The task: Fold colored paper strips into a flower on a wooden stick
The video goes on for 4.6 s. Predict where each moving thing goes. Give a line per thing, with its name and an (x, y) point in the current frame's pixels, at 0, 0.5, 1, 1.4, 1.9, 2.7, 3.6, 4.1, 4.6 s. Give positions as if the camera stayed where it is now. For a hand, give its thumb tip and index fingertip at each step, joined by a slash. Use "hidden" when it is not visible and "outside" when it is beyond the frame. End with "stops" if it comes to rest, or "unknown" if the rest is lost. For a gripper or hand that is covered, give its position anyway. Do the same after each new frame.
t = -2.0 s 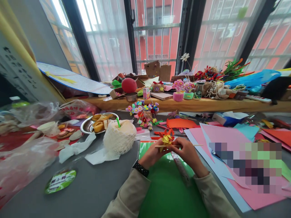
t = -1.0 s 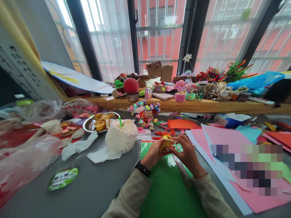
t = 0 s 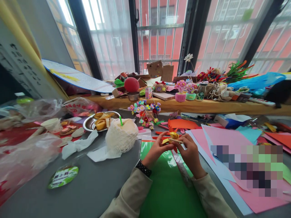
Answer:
yellow and red paper flower: (173, 136) (171, 136) (172, 136) (169, 138) (168, 142) (168, 140) (169, 142) (168, 142) (169, 145)
thin wooden stick: (180, 142) (178, 141) (180, 141) (183, 145) (180, 147) (180, 154) (180, 153) (180, 152) (179, 154)
left hand: (173, 146)/(170, 133) (171, 143)/(169, 137) (170, 141)/(169, 135) (165, 136)/(166, 137) (170, 143)/(172, 136) (167, 141)/(167, 141) stops
right hand: (175, 141)/(175, 144) (171, 144)/(172, 142) (174, 142)/(174, 144) (176, 143)/(175, 146) (174, 143)/(172, 138) (174, 143)/(171, 140) (174, 144)/(171, 140) (174, 144)/(172, 140) (174, 143)/(173, 142)

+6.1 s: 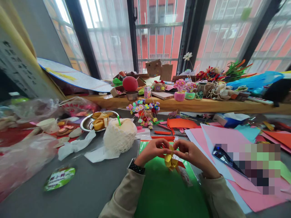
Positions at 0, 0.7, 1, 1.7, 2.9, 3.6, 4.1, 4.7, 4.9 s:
yellow and red paper flower: (170, 159) (174, 157) (174, 156) (173, 157) (172, 158) (173, 159) (174, 150) (172, 146) (172, 146)
thin wooden stick: (181, 153) (183, 151) (181, 151) (184, 156) (180, 155) (177, 152) (182, 145) stops
left hand: (172, 151)/(170, 150) (174, 151)/(171, 149) (174, 150)/(170, 148) (173, 151)/(171, 149) (171, 151)/(169, 151) (170, 153)/(169, 153) (171, 143)/(171, 140) (175, 149)/(173, 140) (174, 149)/(174, 141)
right hand: (173, 152)/(174, 152) (173, 150)/(176, 150) (173, 149)/(175, 148) (175, 153)/(175, 150) (173, 152)/(175, 151) (177, 153)/(175, 152) (179, 146)/(176, 145) (178, 145)/(173, 141) (177, 145)/(173, 143)

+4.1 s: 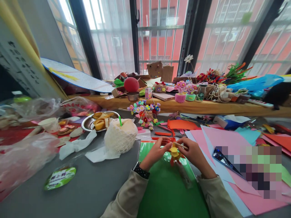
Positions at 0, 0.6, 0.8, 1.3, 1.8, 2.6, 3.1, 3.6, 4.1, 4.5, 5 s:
yellow and red paper flower: (174, 151) (172, 147) (172, 147) (170, 152) (170, 146) (166, 142) (168, 144) (168, 143) (169, 138) stops
thin wooden stick: (182, 147) (182, 146) (182, 147) (176, 147) (176, 144) (179, 144) (182, 147) (182, 147) (178, 151) (176, 154) (178, 154)
left hand: (172, 144)/(171, 142) (175, 150)/(173, 141) (175, 151)/(174, 142) (173, 150)/(172, 144) (175, 154)/(172, 135) (172, 147)/(169, 136) (173, 150)/(172, 140) (173, 149)/(171, 135) (171, 145)/(166, 134) (169, 141)/(166, 143) (168, 140)/(166, 143)
right hand: (179, 147)/(176, 146) (178, 146)/(174, 143) (177, 146)/(173, 144) (176, 149)/(176, 151) (178, 146)/(177, 147) (176, 146)/(168, 143) (176, 147)/(172, 144) (175, 145)/(175, 145) (175, 142)/(177, 143) (172, 143)/(173, 146) (172, 144)/(173, 147)

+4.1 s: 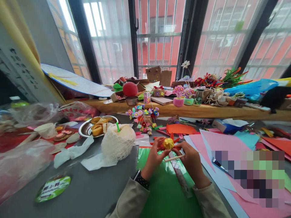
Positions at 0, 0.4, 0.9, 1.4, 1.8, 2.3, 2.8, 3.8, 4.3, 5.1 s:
yellow and red paper flower: (168, 144) (167, 143) (166, 143) (169, 145) (169, 148) (169, 149) (171, 152) (171, 157) (171, 157) (170, 148)
thin wooden stick: (177, 157) (176, 160) (177, 160) (181, 151) (182, 156) (180, 162) (183, 158) (182, 164) (179, 164) (180, 160)
left hand: (170, 151)/(165, 140) (168, 147)/(165, 149) (167, 146)/(165, 149) (169, 152)/(166, 135) (170, 157)/(170, 141) (171, 156)/(170, 144) (169, 158)/(171, 145) (170, 164)/(172, 151) (170, 165)/(169, 154) (168, 152)/(168, 141)
right hand: (174, 147)/(176, 149) (170, 149)/(172, 152) (171, 150)/(173, 153) (177, 148)/(178, 149) (174, 152)/(173, 150) (174, 153)/(173, 153) (176, 155)/(175, 155) (177, 162)/(176, 162) (173, 163)/(174, 159) (175, 153)/(172, 151)

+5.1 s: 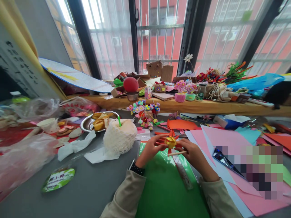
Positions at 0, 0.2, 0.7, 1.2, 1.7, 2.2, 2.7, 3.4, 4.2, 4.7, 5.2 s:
yellow and red paper flower: (170, 142) (171, 139) (167, 139) (168, 137) (167, 136) (166, 135) (171, 139) (172, 138) (173, 143) (172, 144) (171, 144)
left hand: (169, 146)/(169, 136) (167, 141)/(165, 136) (168, 142)/(167, 144) (169, 141)/(167, 143) (169, 139)/(167, 139) (165, 140)/(164, 142) (170, 147)/(168, 133) (175, 147)/(170, 131) (172, 148)/(172, 136) (174, 154)/(174, 137) (171, 150)/(173, 139)
right hand: (176, 147)/(173, 145) (176, 143)/(175, 143) (172, 145)/(171, 143) (174, 144)/(173, 142) (174, 144)/(172, 140) (174, 143)/(176, 139) (173, 145)/(173, 136) (174, 144)/(175, 140) (173, 150)/(171, 136) (174, 149)/(173, 139) (173, 148)/(173, 140)

